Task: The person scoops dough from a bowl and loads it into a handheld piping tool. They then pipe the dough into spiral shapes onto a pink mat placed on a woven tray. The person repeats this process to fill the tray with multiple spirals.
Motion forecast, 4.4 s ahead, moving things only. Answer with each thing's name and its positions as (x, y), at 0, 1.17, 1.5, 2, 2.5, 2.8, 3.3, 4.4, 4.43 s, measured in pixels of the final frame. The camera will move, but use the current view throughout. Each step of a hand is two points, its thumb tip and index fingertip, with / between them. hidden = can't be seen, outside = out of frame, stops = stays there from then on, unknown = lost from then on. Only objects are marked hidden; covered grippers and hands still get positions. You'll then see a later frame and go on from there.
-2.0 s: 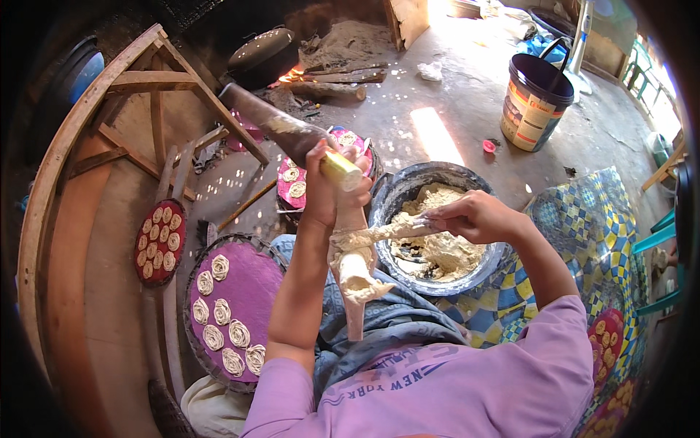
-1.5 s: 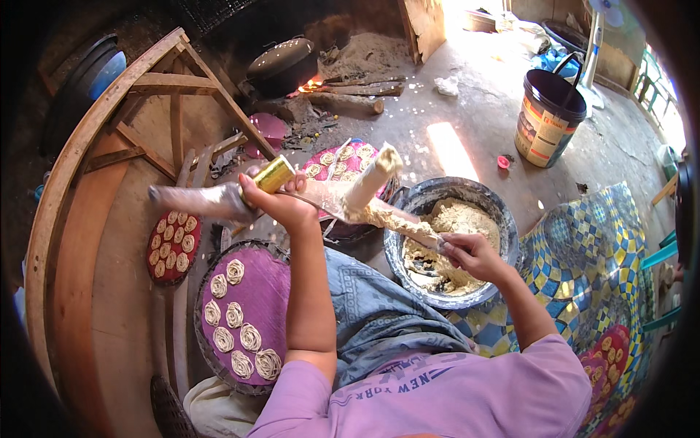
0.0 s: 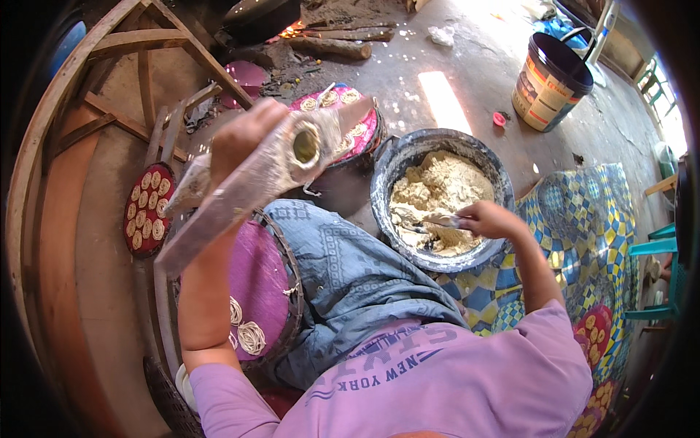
dough press with brass tube: (287, 159) (378, 103) (382, 105) (403, 154) (64, 227) (72, 352) (150, 413) (213, 301) (214, 303)
wooden plunger: (197, 181) (359, 160) (300, 176) (287, 153) (160, 215) (163, 338) (219, 386) (216, 218) (214, 222)
wooden spatula: (440, 220) (467, 96) (495, 98) (454, 143) (471, 212) (480, 213) stops
left hand: (304, 144)/(286, 125) (426, 94)/(409, 75) (415, 103)/(403, 81) (395, 117)/(397, 110) (70, 214)/(71, 185) (76, 357)/(80, 343) (166, 405)/(156, 408) (223, 295)/(198, 292) (225, 297)/(199, 293)
right hand: (459, 226)/(456, 221) (522, 161)/(518, 132) (551, 152)/(546, 123) (510, 165)/(470, 142) (477, 211)/(473, 205) (342, 214)/(340, 215) (342, 215)/(346, 213) (240, 218)/(244, 241) (234, 223)/(237, 238)

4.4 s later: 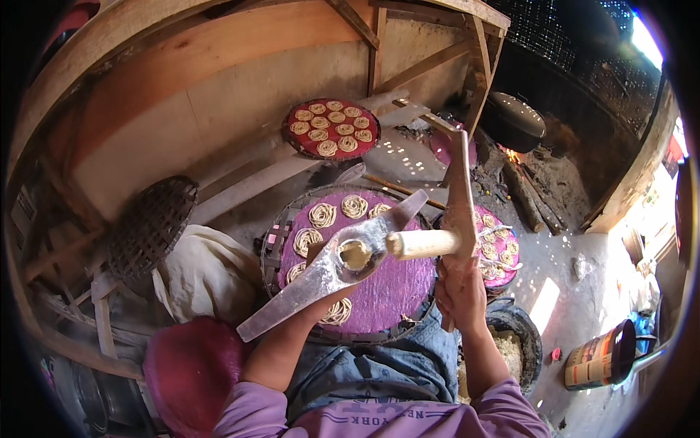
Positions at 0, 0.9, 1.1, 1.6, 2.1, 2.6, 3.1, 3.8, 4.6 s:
dough press with brass tube: (350, 257) (390, 289) (410, 282) (389, 269) (387, 272) (409, 274) (407, 271) (410, 263) (388, 243)
wooden plunger: (457, 235) (480, 256) (467, 254) (412, 239) (406, 240) (426, 248) (441, 254) (443, 252) (400, 217)
left hand: (359, 264)/(357, 240) (382, 291)/(420, 243) (329, 135)/(403, 139) (302, 187)/(328, 177) (291, 182)/(316, 170) (324, 183)/(350, 182) (391, 271)/(394, 271) (369, 293)/(368, 275) (300, 166)/(320, 166)
right hand: (480, 258)/(446, 258) (511, 307)/(437, 341) (513, 271)/(439, 328) (458, 253)/(441, 286) (463, 252)/(445, 283) (474, 280)/(462, 294) (485, 309)/(459, 295) (479, 308)/(465, 289) (429, 223)/(432, 258)

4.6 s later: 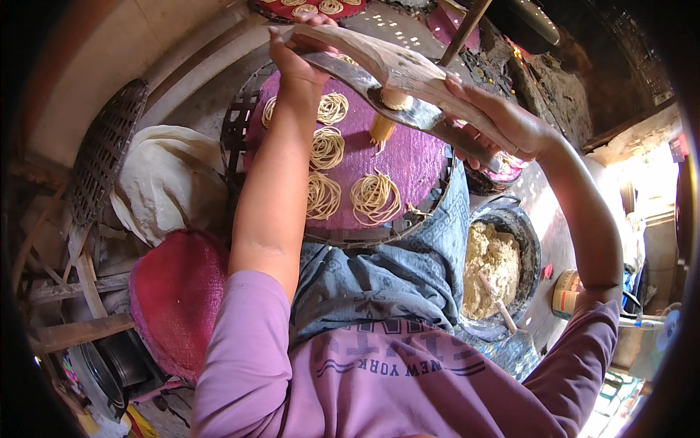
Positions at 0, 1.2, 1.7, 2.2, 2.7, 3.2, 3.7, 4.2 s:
dough press with brass tube: (390, 107) (399, 126) (422, 98) (426, 72) (428, 56) (404, 79) (415, 67) (425, 76)
wooden plunger: (407, 74) (418, 96) (449, 68) (522, 70) (546, 67) (414, 52) (422, 43) (434, 51)
left hand: (267, 22)/(294, 17) (259, 24)/(294, 27) outside outside unknown
right hand: (452, 83)/(449, 133) (472, 111)/(463, 163) (510, 93)/(486, 135) (509, 7)/(481, 33) (547, 13)/(516, 57) (460, 60)/(465, 112) (459, 45)/(476, 98) (477, 51)/(494, 100)

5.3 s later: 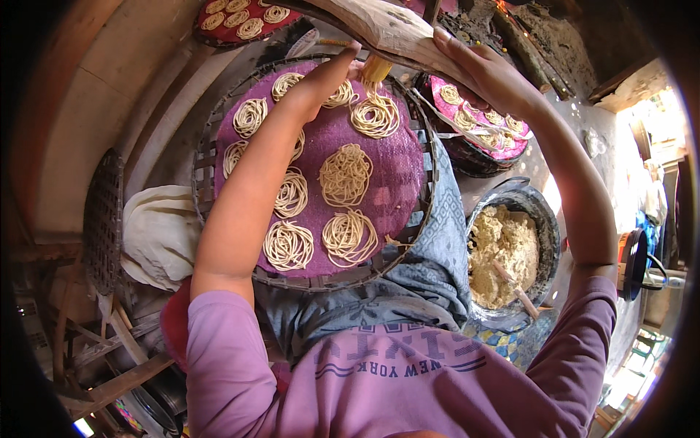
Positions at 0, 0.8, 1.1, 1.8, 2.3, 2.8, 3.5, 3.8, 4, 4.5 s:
dough press with brass tube: (381, 60) (305, 139) (170, 284) (185, 270) (183, 276) (175, 279) (181, 271) (182, 270) (183, 265) (212, 262)
wooden plunger: (396, 31) (222, 181) (145, 287) (174, 273) (173, 278) (171, 274) (170, 268) (172, 270) (172, 265) (197, 256)
loose dough spiral: (350, 238) (350, 238) (350, 238) (350, 238) (350, 238) (350, 238) (395, 235) (424, 210) (404, 239) hidden
tangled dough spiral: (346, 175) (346, 175) (346, 175) (346, 175) (344, 191) (366, 208) (398, 232) (430, 206) (408, 236) hidden
left hand: (357, 46)/(355, 61) (240, 171)/(208, 143) (156, 281)/(139, 274) (189, 268)/(167, 260) (188, 272)/(172, 264) (187, 273)/(172, 266) (187, 266)/(175, 257) (189, 267)/(176, 258) (188, 264)/(174, 256) (222, 250)/(187, 227)
right hand: (437, 36)/(446, 85) (378, 65)/(355, 78) (393, 91)/(369, 91) (399, 89)/(382, 88) (365, 174)/(340, 154) (345, 234)/(338, 208) (411, 239)/(396, 222) (444, 197)/(434, 177) (414, 236)/(405, 217) (514, 252)/(521, 247)

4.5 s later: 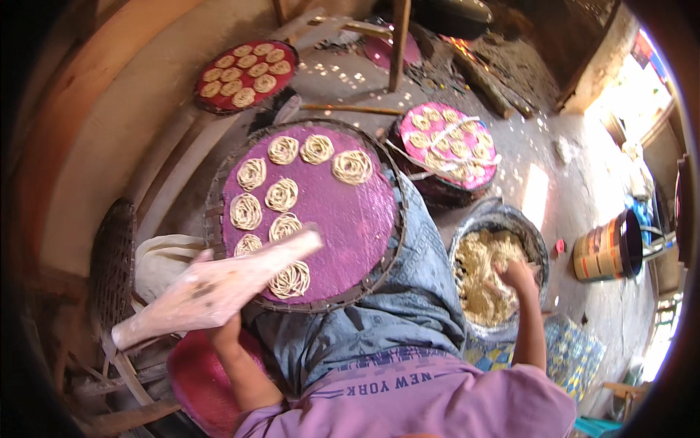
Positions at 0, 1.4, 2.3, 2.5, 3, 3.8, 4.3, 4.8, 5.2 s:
dough press with brass tube: (224, 290) (457, 255) (507, 183) (519, 164) (499, 153) (477, 153) (488, 171) (482, 173) (481, 172)
wooden plunger: (208, 292) (569, 283) (517, 216) stops
wooden spatula: (525, 269) (525, 269) (519, 295) (515, 280) (487, 275) (511, 250) (478, 284) (481, 270) (474, 262)
left hand: (232, 281)/(203, 259) (466, 271)/(467, 259) (523, 209)/(521, 186) (542, 190)/(541, 153) (515, 178)/(520, 142) (500, 176)/(499, 139) (506, 198)/(510, 166) (494, 202)/(502, 173) (498, 203)/(502, 169)
right hand: (500, 266)/(507, 261) (569, 237)/(562, 234) (511, 314)/(508, 310) (500, 295)/(498, 283) (476, 297)/(475, 290) (498, 264)/(500, 264) (474, 297)/(474, 295) (466, 287)/(467, 284) (456, 272)/(458, 273)

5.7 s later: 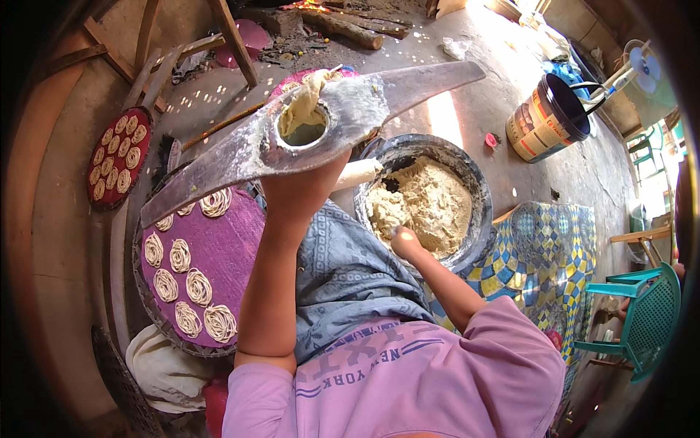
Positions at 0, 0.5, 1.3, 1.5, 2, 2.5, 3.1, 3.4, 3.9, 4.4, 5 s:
dough press with brass tube: (304, 126) (291, 115) (269, 126) (260, 130) (266, 137) (251, 140) (240, 145) (237, 147) (232, 149) (236, 158) (234, 161)
wooden spatula: (394, 229) (390, 213) (406, 211) (399, 202) (409, 204) (388, 239) (392, 209) (408, 232) (402, 225) stops
left hand: (345, 136)/(326, 102) (340, 122)/(311, 88) (309, 132)/(287, 100) (302, 133)/(281, 101) (310, 143)/(293, 115) (293, 141)/(277, 123) (278, 143)/(261, 125) (274, 142)/(256, 120) (268, 142)/(248, 121) (273, 152)/(255, 135) (267, 154)/(245, 134)
right hand: (393, 235)/(394, 232) (390, 226)/(393, 224) (411, 214)/(409, 220) (399, 214)/(404, 208) (409, 216)/(409, 212) (393, 249)/(390, 246) (392, 221)/(393, 215) (413, 247)/(412, 243) (407, 229)/(406, 230) (403, 232)/(402, 229) (410, 234)/(409, 230)

